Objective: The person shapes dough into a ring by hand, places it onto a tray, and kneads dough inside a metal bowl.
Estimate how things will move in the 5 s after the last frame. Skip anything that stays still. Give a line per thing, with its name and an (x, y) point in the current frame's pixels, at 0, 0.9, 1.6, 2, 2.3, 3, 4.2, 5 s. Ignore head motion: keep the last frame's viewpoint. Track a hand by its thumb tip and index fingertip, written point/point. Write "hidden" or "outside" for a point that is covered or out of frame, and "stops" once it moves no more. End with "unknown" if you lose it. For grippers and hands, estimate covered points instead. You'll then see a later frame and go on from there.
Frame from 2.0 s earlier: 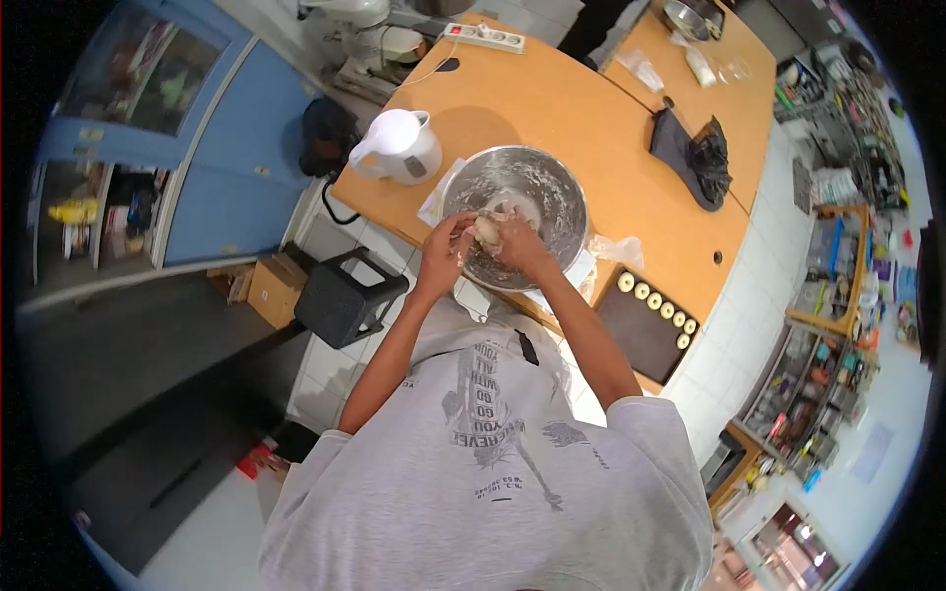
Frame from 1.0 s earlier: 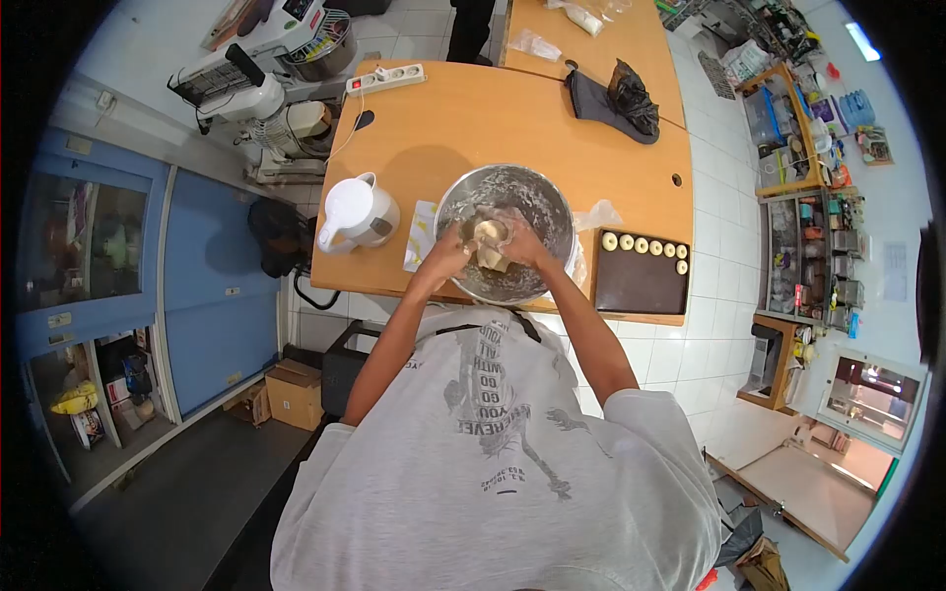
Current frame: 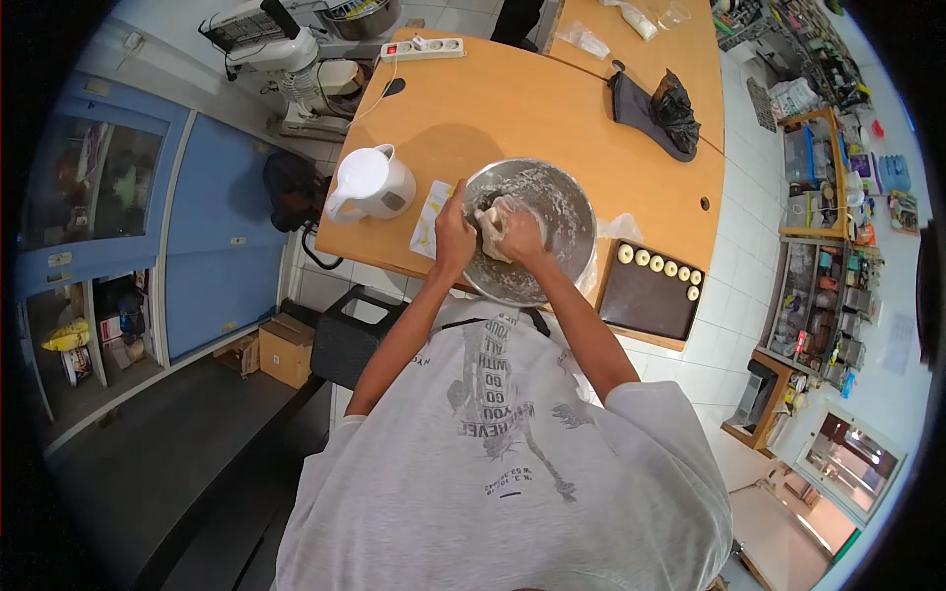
large lump of dough: (497, 235) (498, 238) (499, 230) (512, 239) (511, 236) (508, 240) (506, 239) (513, 256)
right hand: (485, 219)/(494, 204) (477, 231)/(485, 222) (501, 196)/(508, 208) (518, 253)/(518, 213) (513, 235)/(515, 208) (506, 211)/(510, 199) (482, 221)/(498, 205) (503, 238)/(512, 221)

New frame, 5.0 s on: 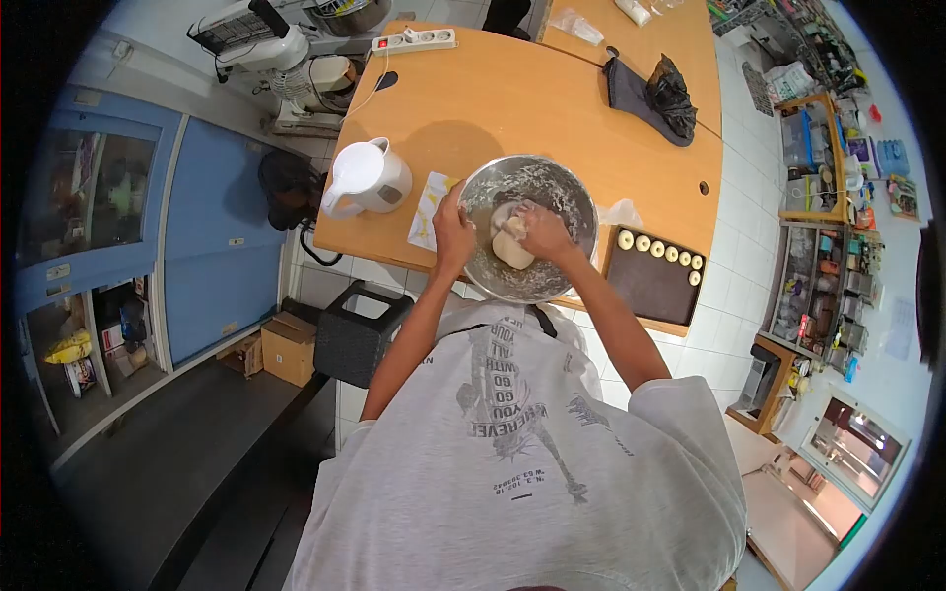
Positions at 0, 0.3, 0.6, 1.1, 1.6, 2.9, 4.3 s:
right hand: (502, 228)/(510, 210) (504, 196)/(512, 200) (504, 196)/(513, 195) (509, 199)/(522, 203) (486, 225)/(495, 214) (517, 235)/(521, 214) (483, 245)/(494, 229)

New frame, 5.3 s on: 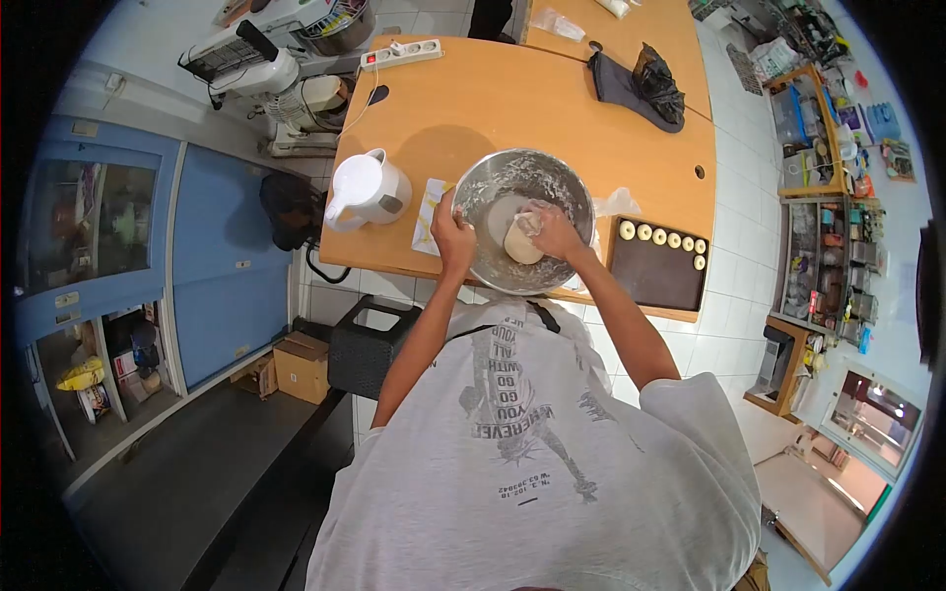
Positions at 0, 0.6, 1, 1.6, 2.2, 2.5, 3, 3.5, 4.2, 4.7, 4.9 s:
large lump of dough: (523, 239) (519, 235) (524, 240) (501, 230) (514, 236) (516, 239) (516, 234) (526, 230) stops
left hand: (458, 209)/(456, 184) (456, 206)/(453, 186) (454, 205)/(450, 184) (456, 209)/(452, 191) (453, 204)/(447, 186) (454, 202)/(452, 180) (510, 208)/(486, 171) (545, 243)/(508, 209) (527, 238)/(514, 208) stops
right hand: (519, 218)/(524, 206) (503, 195)/(507, 188) (508, 196)/(518, 198) (477, 217)/(482, 212) (513, 232)/(505, 206) (521, 235)/(505, 209) (515, 222)/(505, 200) (525, 221)/(522, 203) (526, 216)/(532, 214) stops

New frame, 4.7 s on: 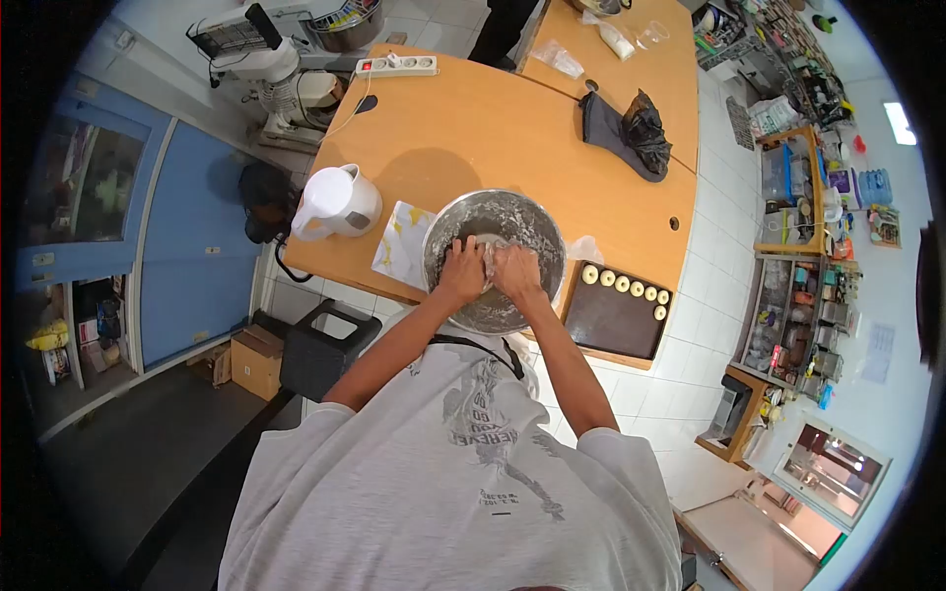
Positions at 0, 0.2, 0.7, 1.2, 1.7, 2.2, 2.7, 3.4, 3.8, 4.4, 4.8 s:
small piece of dough: hidden hidden hidden hidden hidden (532, 258) (509, 265) (479, 254) (479, 252) stops
left hand: (485, 266)/(480, 248) (482, 270)/(482, 243) (491, 275)/(477, 242) (491, 281)/(491, 246) (485, 273)/(494, 243) (505, 279)/(486, 235) (504, 224)/(528, 245) (484, 262)/(484, 234) (484, 277)/(489, 242) (483, 273)/(481, 249) (488, 262)/(493, 219)
right hand: (490, 252)/(497, 252) (488, 254)/(497, 255) (498, 262)/(512, 249) (499, 264)/(513, 242) (497, 274)/(507, 257) (537, 269)/(536, 248) (491, 278)/(500, 247) (506, 264)/(512, 246) (499, 265)/(503, 254) (504, 276)/(507, 269) (529, 260)/(535, 244)

